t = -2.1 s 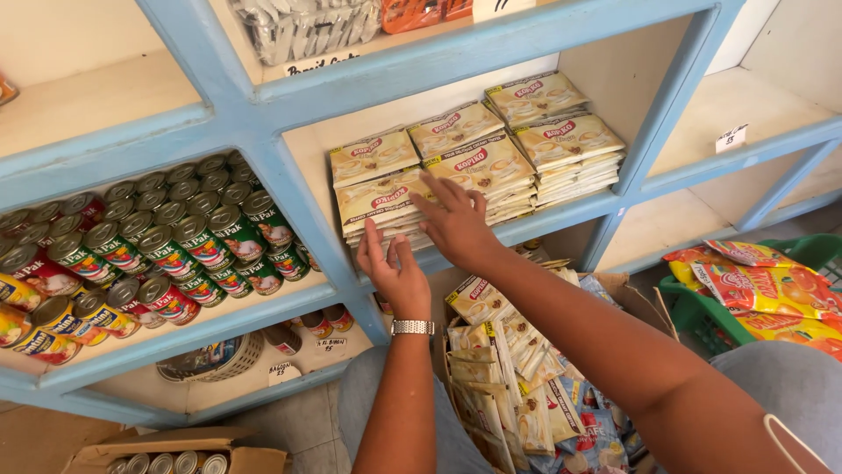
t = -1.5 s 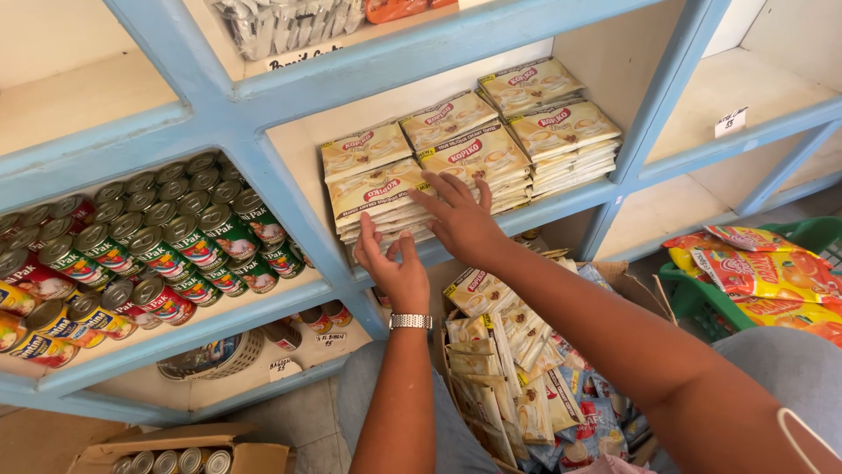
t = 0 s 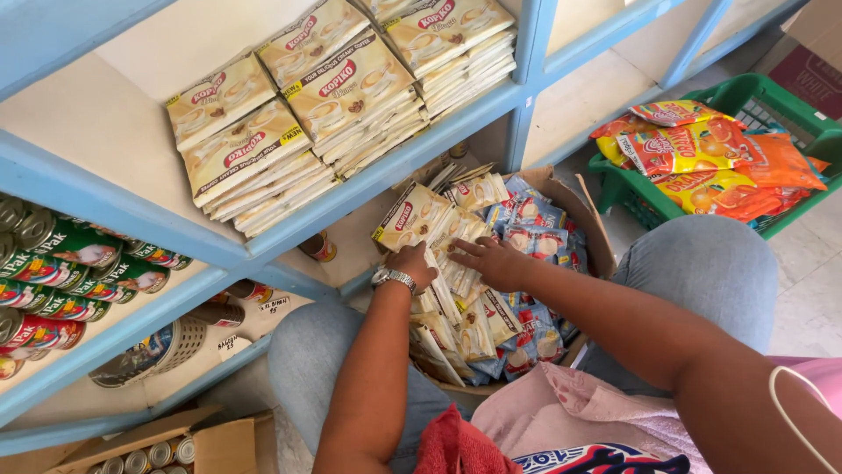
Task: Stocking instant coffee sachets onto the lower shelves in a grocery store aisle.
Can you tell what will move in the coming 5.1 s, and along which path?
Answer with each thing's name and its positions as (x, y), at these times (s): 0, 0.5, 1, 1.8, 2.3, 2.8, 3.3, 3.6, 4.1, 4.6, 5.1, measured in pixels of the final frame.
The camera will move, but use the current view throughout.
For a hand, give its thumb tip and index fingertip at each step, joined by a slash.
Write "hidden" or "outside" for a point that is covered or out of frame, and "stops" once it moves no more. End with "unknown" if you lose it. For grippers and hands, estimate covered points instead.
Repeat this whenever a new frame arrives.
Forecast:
cream Kopiko coffee sachet strip: (458, 253) (458, 253) (462, 242) (493, 280) (519, 250) (527, 225) (529, 232) (520, 222) (471, 200) (474, 205) (477, 211)
left hand: (438, 273)/(421, 242) (441, 278)/(424, 244) (448, 259)/(422, 236) (454, 271)/(447, 241) (495, 279)/(493, 266) (495, 272)/(494, 265) (498, 264)/(500, 261) (477, 233)/(491, 248) (396, 195)/(438, 185) (404, 196)/(435, 187) (443, 219)/(456, 211)
right hand: (486, 284)/(449, 257) (477, 284)/(444, 253) (483, 282)/(454, 258) (498, 255)/(482, 249) (521, 209)/(514, 201) (553, 170)/(546, 165) (550, 166)/(548, 157) (528, 176)/(522, 149) (523, 210)/(511, 153) (539, 210)/(509, 153) (543, 204)/(524, 199)

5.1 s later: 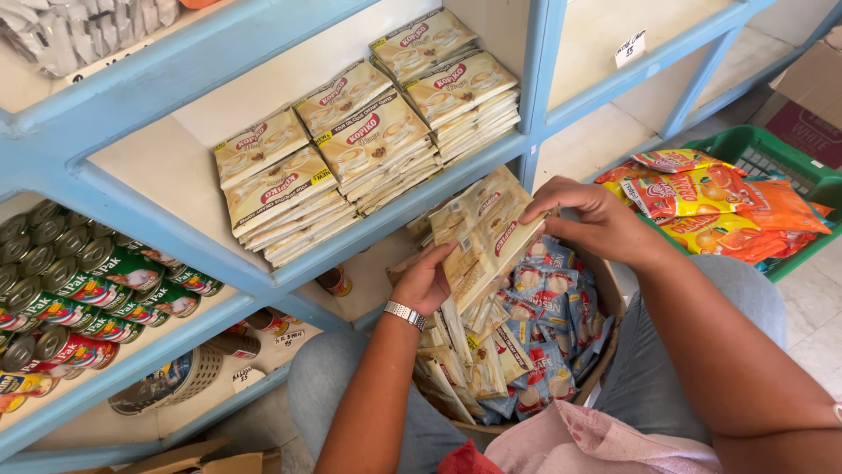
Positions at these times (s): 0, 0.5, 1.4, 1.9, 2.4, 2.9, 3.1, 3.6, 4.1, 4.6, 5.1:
cream Kopiko coffee sachet strip: (483, 234) (480, 235) (515, 238) (507, 236) (508, 209) (485, 232) (476, 217) (465, 190) (454, 136) (341, 119) (303, 119)
left hand: (452, 243)/(464, 236) (443, 236)/(438, 213) (458, 240)/(480, 229) (471, 250)/(479, 233) (478, 252)/(429, 212) (489, 253)/(481, 225) (473, 239)/(465, 215) (455, 219)/(443, 195) (403, 176)/(388, 149) (301, 160)/(286, 140) (268, 158)/(246, 139)
right hand: (543, 228)/(525, 222) (547, 247)/(535, 244) (537, 192)/(537, 183) (530, 202)/(532, 170) (527, 201)/(527, 184) (506, 229)/(492, 208) (527, 206)/(530, 172) (517, 221)/(518, 184) (514, 156)/(511, 127) (396, 130)/(388, 93) (361, 117)/(365, 97)

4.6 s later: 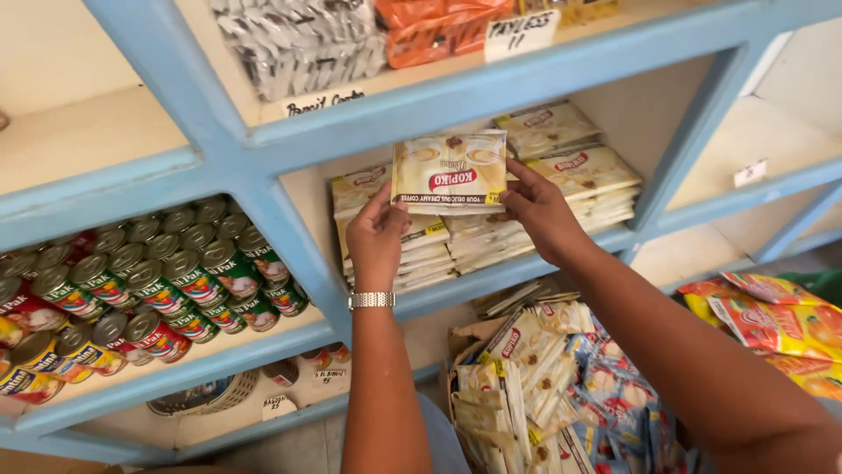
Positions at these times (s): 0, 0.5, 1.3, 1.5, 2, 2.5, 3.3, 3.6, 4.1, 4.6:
cream Kopiko coffee sachet strip: (450, 171) (416, 164) (380, 171) (377, 175) (375, 177) (375, 169) stops
cream Kopiko coffee sachet strip: hidden hidden hidden hidden hidden hidden (539, 266) (539, 266) (540, 271) (575, 275)
left hand: (403, 201)/(392, 180) (376, 194)/(359, 173) (362, 198)/(331, 186) (363, 197)/(331, 193) (360, 197)/(346, 189) (370, 193)/(339, 177) (537, 282)/(543, 269) (523, 304)/(529, 293) (516, 305)/(518, 292) (514, 305)/(514, 293)
right hand: (503, 192)/(500, 156) (468, 173)/(476, 154) (426, 160)/(426, 153) (417, 172)/(414, 158) (420, 187)/(411, 174) (439, 202)/(426, 184) (558, 282)/(552, 255) (552, 290)/(548, 261) (556, 279)/(548, 276) (585, 263)/(578, 259)

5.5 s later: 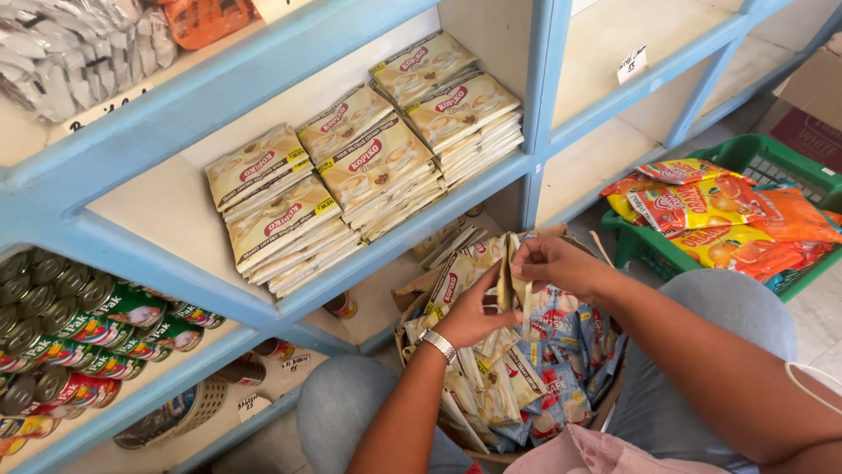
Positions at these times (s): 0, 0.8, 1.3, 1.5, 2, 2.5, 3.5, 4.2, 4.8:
cream Kopiko coffee sachet strip: (512, 279) (465, 297) (480, 261) (494, 271) (486, 268) (482, 263) (482, 245) (486, 242) (491, 263)
left hand: (522, 320)/(507, 258) (450, 269)/(451, 271) (428, 254)/(434, 250) (455, 266)/(461, 260) (445, 259)/(453, 251) (442, 258)/(448, 248) (460, 270)/(453, 250) (462, 276)/(454, 240) (463, 267)/(458, 251)
right hand: (516, 270)/(518, 271) (520, 275)/(510, 247) (503, 264)/(499, 258) (518, 237)/(509, 240) (519, 241)/(506, 244) (523, 236)/(511, 234) (520, 249)/(519, 215) (519, 259)/(507, 231) (521, 246)/(513, 231)

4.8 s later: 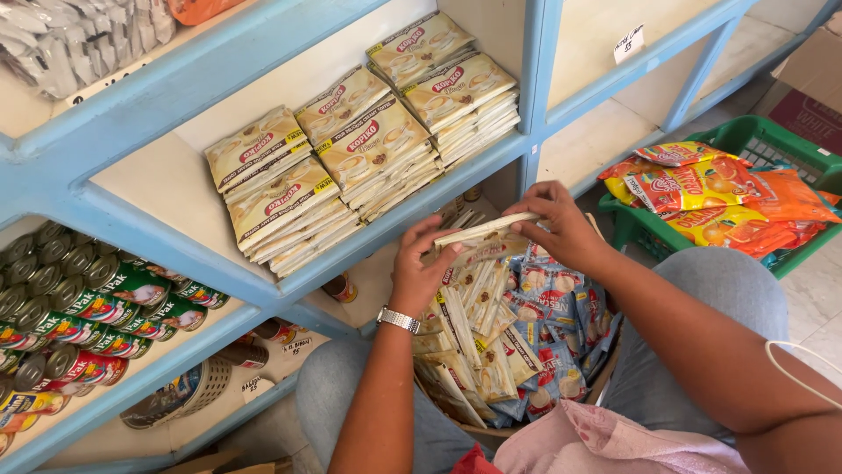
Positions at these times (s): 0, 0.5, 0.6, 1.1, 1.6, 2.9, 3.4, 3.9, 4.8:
cream Kopiko coffee sachet strip: (484, 233) (479, 255) (478, 256) (485, 266) (466, 255) (478, 188) (477, 124) (418, 88) hidden
left hand: (459, 246)/(454, 230) (459, 244)/(461, 232) (456, 243)/(457, 234) (464, 248)/(467, 236) (421, 228)/(432, 228) (451, 243)/(441, 210) (434, 174)/(415, 136) (383, 131)/(375, 127) (378, 147)/(338, 130)
right hand: (516, 225)/(509, 210) (507, 232)/(500, 228) (504, 237)/(495, 224) (499, 239)/(498, 238) (499, 231)/(500, 244) (528, 203)/(520, 189) (531, 157)/(527, 128) (479, 101)/(482, 71) (402, 105)/(404, 104)

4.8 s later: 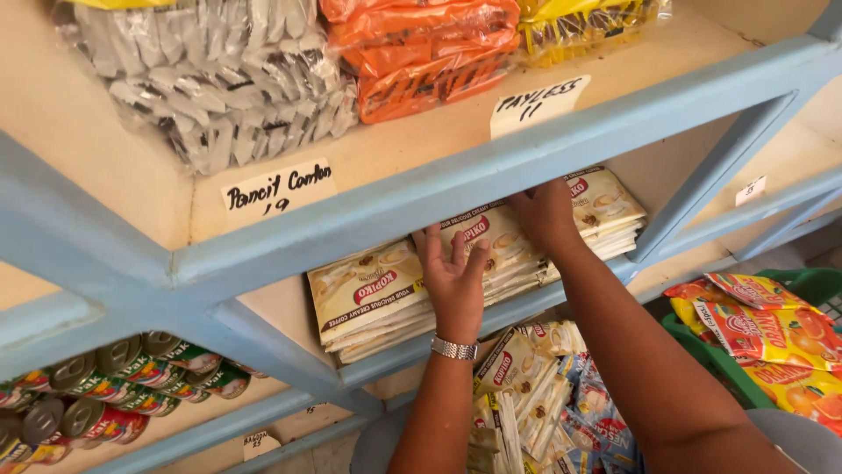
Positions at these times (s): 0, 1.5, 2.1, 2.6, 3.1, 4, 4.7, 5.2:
cream Kopiko coffee sachet strip: (511, 310) (511, 310) (517, 320) hidden hidden (544, 376) (566, 379) (567, 378)
left hand: (486, 244)/(438, 210) (507, 337)/(506, 318) (491, 344)/(493, 328) (500, 338)/(499, 330) (497, 331)/(493, 325) (563, 434)/(552, 417) (564, 444)/(571, 398) (574, 464)/(576, 419)
right hand: (506, 190)/(507, 188) (652, 320)/(646, 311) (638, 325)/(631, 317) (632, 323)/(624, 316) (636, 319)/(630, 312) (598, 389)/(585, 353) (621, 381)/(613, 377) (590, 373)/(592, 351)

